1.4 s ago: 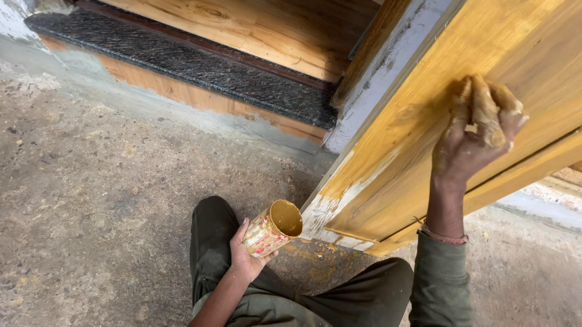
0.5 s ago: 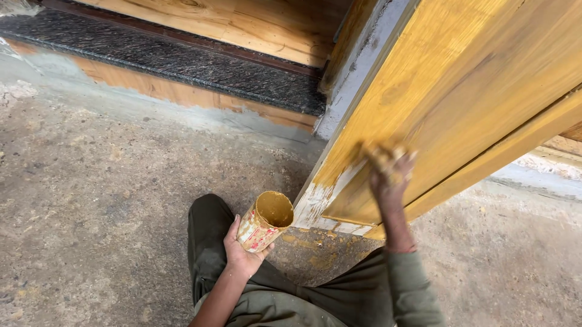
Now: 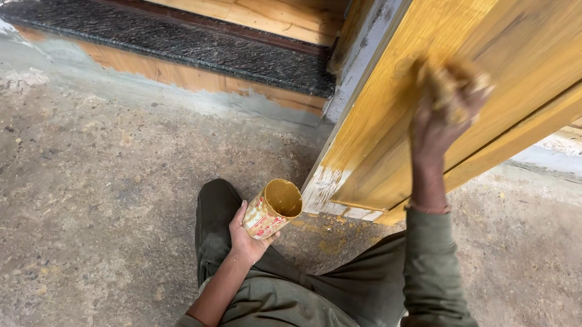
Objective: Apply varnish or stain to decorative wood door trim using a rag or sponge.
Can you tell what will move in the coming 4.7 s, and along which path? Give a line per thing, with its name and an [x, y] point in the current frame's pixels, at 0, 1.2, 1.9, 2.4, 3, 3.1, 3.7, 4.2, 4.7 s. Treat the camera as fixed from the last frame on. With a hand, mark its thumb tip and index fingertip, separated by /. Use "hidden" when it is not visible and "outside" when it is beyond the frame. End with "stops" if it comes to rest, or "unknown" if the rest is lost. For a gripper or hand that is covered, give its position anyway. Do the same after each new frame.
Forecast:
stain-covered cylindrical can: [272, 210] [286, 228] [292, 230] [285, 223] [282, 226] [283, 225] [286, 217] [291, 218] [292, 211]
yellow stain-soaked rag: [444, 78] [311, 227] [315, 223] [319, 220] [301, 217] [299, 217] [452, 80] [381, 161] [388, 139]
left hand: [242, 202]/[265, 201] [263, 204]/[277, 204] [271, 209]/[282, 206] [259, 202]/[278, 209] [260, 202]/[281, 210] [259, 202]/[280, 211] [258, 203]/[279, 209] [262, 202]/[281, 209] [263, 197]/[282, 203]
right hand: [431, 70]/[428, 68] [308, 237]/[300, 226] [293, 240]/[294, 223] [325, 223]/[322, 209] [308, 225]/[300, 209] [306, 224]/[300, 211] [438, 81]/[444, 71] [372, 165]/[370, 159] [376, 139]/[371, 134]

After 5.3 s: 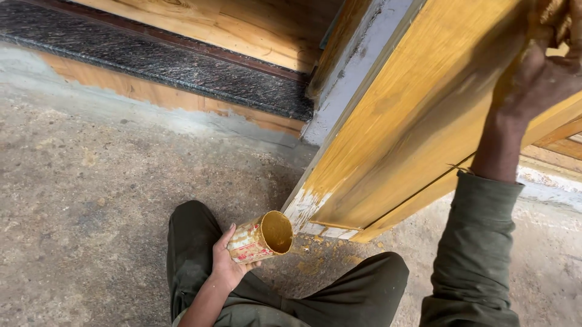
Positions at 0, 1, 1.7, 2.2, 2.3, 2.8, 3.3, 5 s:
stain-covered cylindrical can: [261, 238] [261, 238] [235, 229] [188, 216] [193, 234] [200, 293] [218, 292] hidden
yellow stain-soaked rag: [551, 20] [504, 106] [376, 135] [302, 193] [322, 168] [290, 182] [300, 188] [302, 180]
left hand: [231, 224]/[250, 229] [232, 226]/[250, 231] [198, 217]/[222, 211] [170, 175]/[191, 184] [182, 197]/[197, 212] [198, 247]/[210, 269] [217, 244]/[227, 266] unknown
right hand: [527, 12]/[526, 10] [499, 98]/[500, 94] [366, 132]/[374, 127] [295, 192]/[291, 187] [315, 164]/[313, 160] [285, 184]/[283, 177] [294, 188]/[292, 182] [299, 181]/[299, 177]

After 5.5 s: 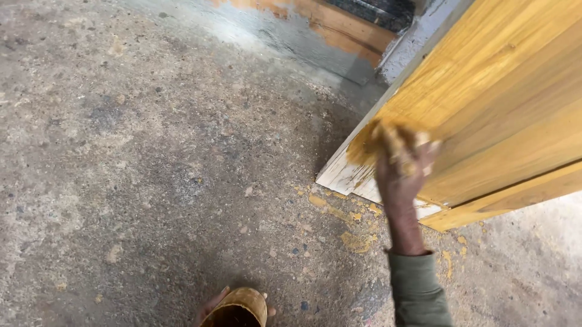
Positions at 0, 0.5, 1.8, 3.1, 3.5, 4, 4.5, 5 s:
stain-covered cylindrical can: hidden outside [235, 326] outside outside outside outside outside
yellow stain-soaked rag: [393, 138] [354, 172] [344, 174] [337, 190] [371, 171] [357, 185] [331, 200] [330, 192]
right hand: [385, 135]/[380, 128] [351, 170]/[343, 165] [340, 175]/[340, 174] [333, 191]/[330, 186] [357, 165]/[358, 164] [347, 185]/[350, 180] [342, 217]/[327, 202] [336, 207]/[324, 194]

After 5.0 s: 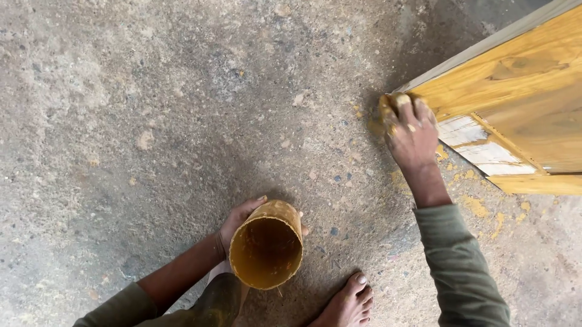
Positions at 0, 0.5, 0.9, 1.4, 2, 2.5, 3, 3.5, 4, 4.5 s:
yellow stain-soaked rag: [395, 103] [444, 116] [444, 117] [395, 105] [443, 115] [421, 124] [432, 122] [451, 128] [455, 131] [414, 124]
right hand: [395, 123]/[387, 104] [431, 115]/[425, 110] [430, 115]/[422, 114] [395, 117]/[384, 104] [436, 109]/[429, 104] [424, 116]/[420, 116] [423, 112]/[428, 114] [442, 117]/[446, 121] [444, 118]/[448, 119] [413, 120]/[409, 123]

